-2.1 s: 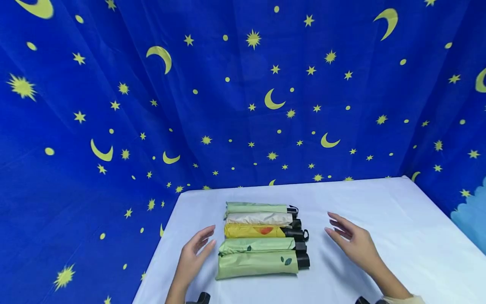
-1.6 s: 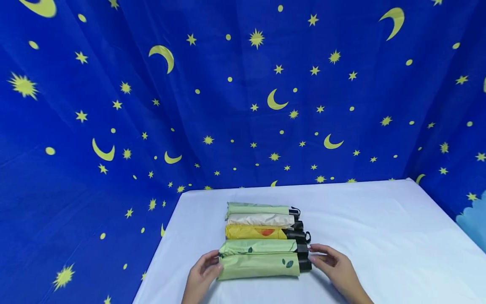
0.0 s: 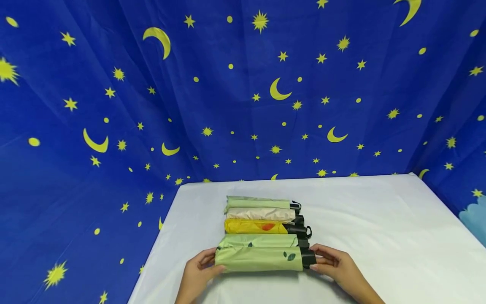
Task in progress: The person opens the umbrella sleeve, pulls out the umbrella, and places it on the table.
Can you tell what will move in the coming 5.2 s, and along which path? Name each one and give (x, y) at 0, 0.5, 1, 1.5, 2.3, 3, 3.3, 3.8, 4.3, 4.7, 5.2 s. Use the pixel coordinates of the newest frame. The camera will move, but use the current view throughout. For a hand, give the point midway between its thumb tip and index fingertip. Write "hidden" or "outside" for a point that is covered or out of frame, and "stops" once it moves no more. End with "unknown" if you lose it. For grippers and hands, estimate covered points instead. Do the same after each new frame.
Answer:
light green umbrella sleeve with two-leaf print: (259, 259) (263, 244) (265, 246) (262, 247) (258, 250) (253, 251) (254, 252) (250, 253) (247, 253) (240, 255) (237, 255)
black and green striped folded umbrella: (308, 258) (319, 244) (330, 245) (327, 246) (324, 250) stops
left hand: (219, 255) (219, 241) (227, 244) (225, 248) (220, 251) (216, 251) (216, 251) (212, 252) (207, 252) (201, 254) (197, 255)
right hand: (310, 257) (317, 241) (323, 241) (320, 244) (317, 246) (323, 245) (325, 246) (326, 247) (329, 247) (333, 247) (337, 247)

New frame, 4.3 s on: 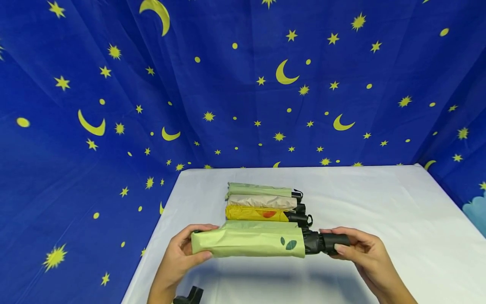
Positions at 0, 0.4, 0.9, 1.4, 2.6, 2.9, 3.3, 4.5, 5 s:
light green umbrella sleeve with two-leaf print: (248, 243) (242, 245) (238, 245) (237, 245) (239, 245) (239, 245) (239, 247) (231, 247) (228, 246)
left hand: (208, 241) (202, 243) (198, 243) (196, 243) (192, 246) (191, 246) (191, 247) (186, 247) (183, 247)
right hand: (332, 238) (336, 238) (340, 239) (344, 240) unknown

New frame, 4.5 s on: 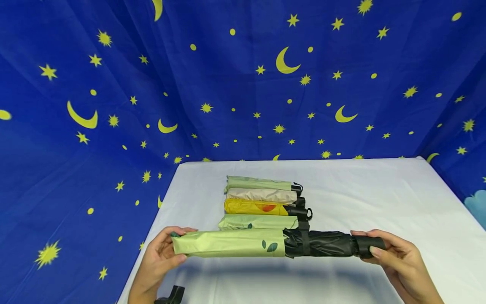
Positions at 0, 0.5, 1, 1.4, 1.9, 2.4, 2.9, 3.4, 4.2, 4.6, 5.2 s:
light green umbrella sleeve with two-leaf print: (229, 243) (227, 242) (222, 242) (220, 241) (223, 246) (226, 249) (226, 251) stops
black and green striped folded umbrella: (330, 244) (331, 243) (333, 244) (336, 244) (341, 251) (337, 258) (335, 258) (331, 259) stops
left hand: (183, 243) (181, 243) (177, 243) (176, 244) (182, 248) (191, 250) (192, 250) (189, 246) (222, 220) (227, 219) (227, 220)
right hand: (367, 241) (372, 241) (381, 242) (389, 244) (388, 253) (383, 257) (380, 257) (376, 250) (308, 224) (304, 225) (303, 225)

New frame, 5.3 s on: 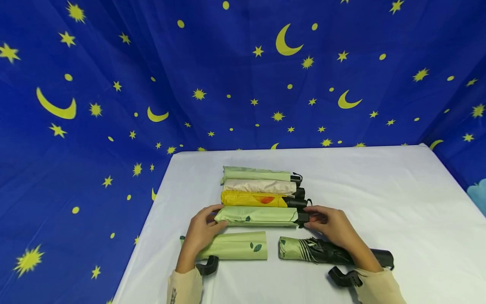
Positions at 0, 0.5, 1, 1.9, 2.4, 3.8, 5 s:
pale green wrinkled umbrella sleeve: (257, 216) (256, 216) (257, 217) (260, 218) (257, 222) (253, 232) (249, 234)
black and yellow folded umbrella: (303, 218) (302, 218) (304, 219) (315, 217) (315, 221) (322, 228) (321, 233)
left hand: (224, 214) (225, 214) (225, 215) (224, 218) (228, 223) (216, 234) (213, 235)
right hand: (303, 218) (301, 220) (301, 220) (310, 216) (309, 220) (320, 226) (317, 228)

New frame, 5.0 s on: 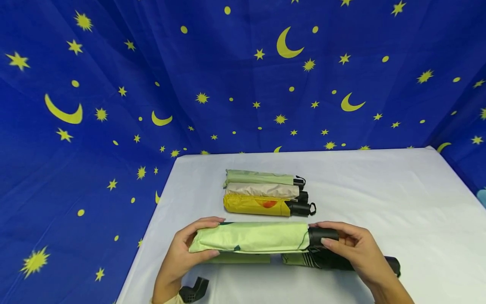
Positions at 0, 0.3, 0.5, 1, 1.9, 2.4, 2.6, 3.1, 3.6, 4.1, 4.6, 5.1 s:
pale green wrinkled umbrella sleeve: (251, 237) (251, 237) (250, 235) (250, 235) (243, 236) (237, 238) (236, 234) (240, 234) (235, 234) (233, 233) (229, 233) (225, 233)
black and yellow folded umbrella: (323, 236) (326, 237) (326, 236) (328, 235) (328, 236) (327, 237) (328, 236) (333, 236) stops
left hand: (214, 238) (215, 238) (214, 236) (213, 233) (207, 231) (202, 233) (201, 232) (202, 231) (197, 231) (194, 230) (190, 231) (187, 231)
right hand: (319, 232) (323, 232) (325, 232) (330, 230) (337, 230) (342, 231) (344, 231) (352, 230) (356, 230) (361, 230) (367, 231) (372, 233)

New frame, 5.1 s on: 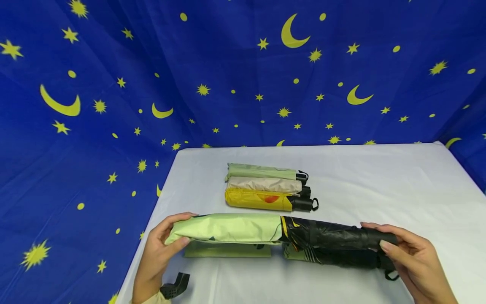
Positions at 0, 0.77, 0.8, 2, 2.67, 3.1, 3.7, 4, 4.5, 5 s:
pale green wrinkled umbrella sleeve: (226, 229) (217, 227) (217, 227) (220, 219) (229, 226) (229, 222) stops
black and yellow folded umbrella: (337, 236) (339, 238) (339, 238) (332, 228) (333, 232) (329, 229) stops
left hand: (187, 226) (180, 226) (179, 226) (191, 217) (202, 222) (198, 220) (223, 184) (225, 193) (230, 194) (227, 190)
right hand: (375, 231) (388, 236) (389, 236) (373, 227) (365, 232) (363, 231) (314, 198) (308, 203) (307, 205) (308, 199)

